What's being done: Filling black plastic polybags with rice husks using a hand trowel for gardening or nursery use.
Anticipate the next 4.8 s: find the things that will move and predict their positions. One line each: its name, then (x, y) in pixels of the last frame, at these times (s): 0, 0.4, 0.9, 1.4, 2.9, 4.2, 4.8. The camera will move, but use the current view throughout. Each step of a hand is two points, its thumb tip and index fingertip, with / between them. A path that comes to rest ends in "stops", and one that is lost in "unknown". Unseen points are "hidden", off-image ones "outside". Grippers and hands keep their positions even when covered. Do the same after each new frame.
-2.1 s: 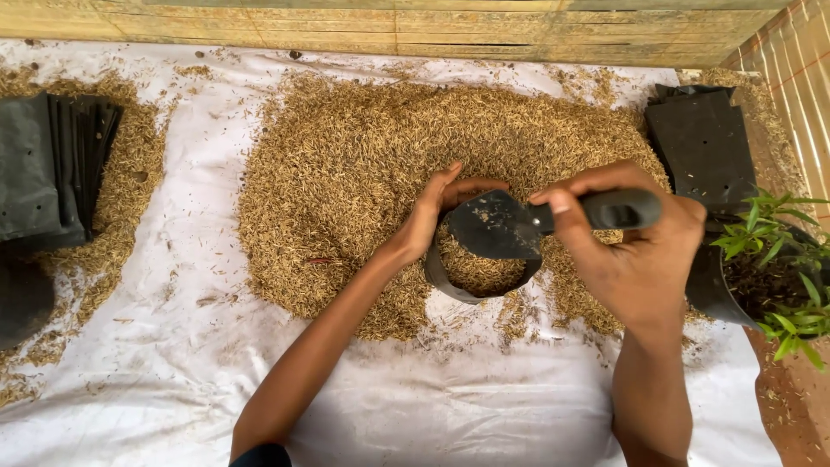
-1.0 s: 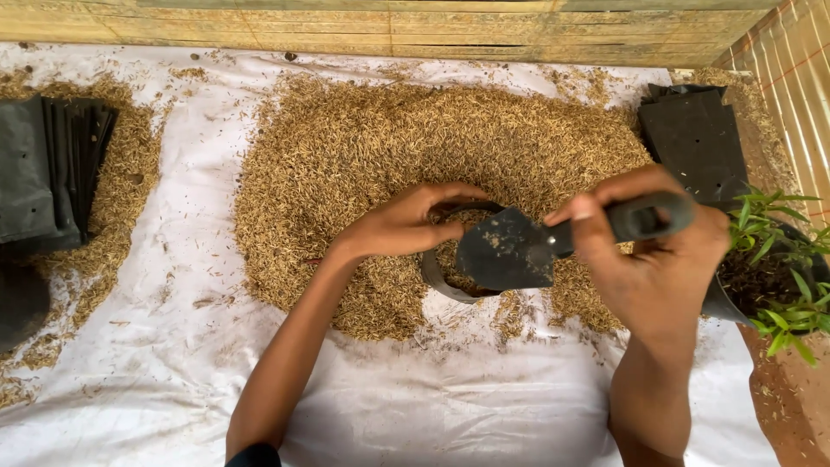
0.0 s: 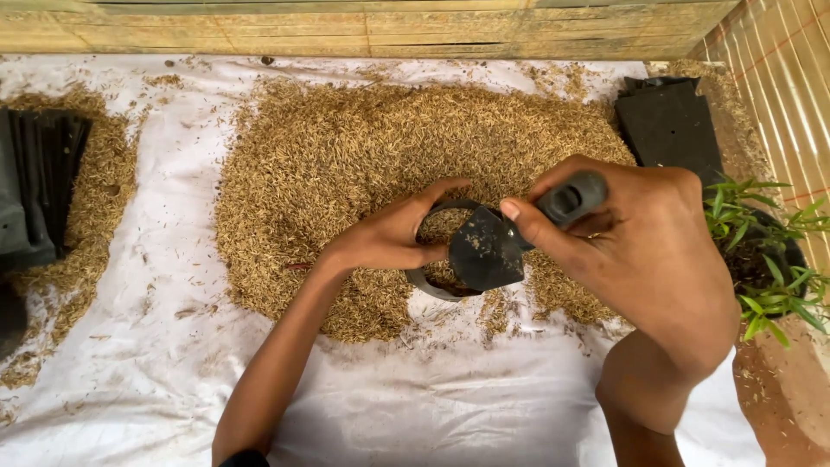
black hand trowel: (519, 231) (533, 240) (532, 228) (509, 240) (542, 229) (532, 239) (530, 214)
left hand: (449, 261)/(469, 177) (452, 261)/(467, 178) (451, 255)/(472, 189) (443, 253)/(470, 199) (443, 240)/(450, 206) (444, 240)/(451, 211) (439, 226)/(439, 231)
right hand: (522, 211)/(535, 197) (541, 227)/(549, 214) (543, 206)/(552, 201) (497, 219)/(509, 227) (545, 189)/(559, 203) (526, 226)/(535, 204) (532, 199)/(548, 187)

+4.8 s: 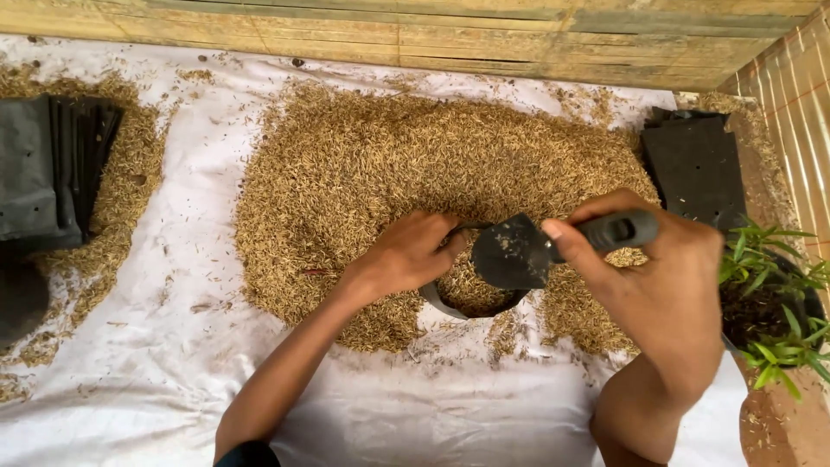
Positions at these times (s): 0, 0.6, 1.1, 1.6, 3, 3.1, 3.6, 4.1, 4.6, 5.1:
black hand trowel: (555, 245) (680, 211) (606, 208) (560, 197) (552, 222) (540, 224) (539, 234) (551, 225) (570, 225) (588, 224)
left hand: (458, 242)/(457, 246) (457, 243)/(470, 225) (423, 210)/(423, 217) (401, 207)/(399, 209) (438, 246)/(410, 262) (433, 245)/(411, 262) (431, 241)/(413, 263) (432, 242)/(416, 263) (437, 239)/(421, 258) (453, 259)/(457, 200)
right hand: (558, 231)/(576, 221) (796, 171)/(800, 170) (632, 179)/(635, 186) (580, 161)/(579, 163) (594, 185)/(580, 182) (572, 192)/(559, 187) (568, 248)/(548, 219) (575, 237)/(559, 208) (602, 243)/(583, 207) (620, 240)/(606, 202)

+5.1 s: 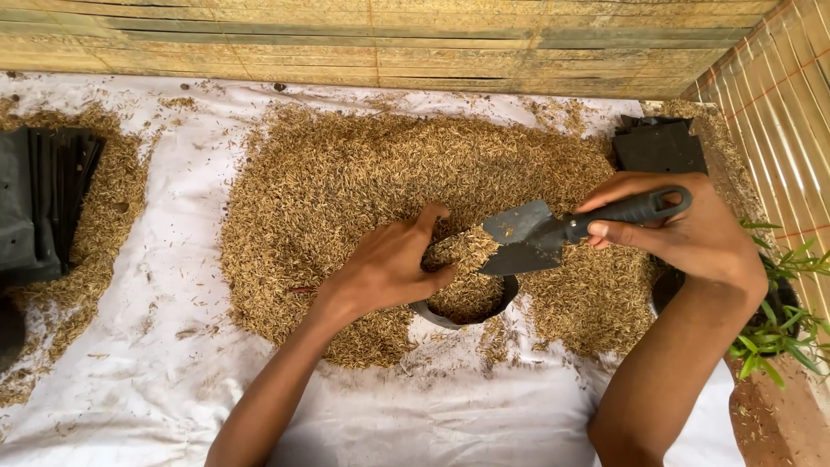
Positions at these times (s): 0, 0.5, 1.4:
black hand trowel: (568, 228) (591, 227) (587, 197)
left hand: (440, 270)/(441, 212) (438, 262)/(445, 212) (469, 235)/(454, 203)
right hand: (600, 242)/(583, 206) (621, 225)/(624, 193) (605, 166)/(617, 163)

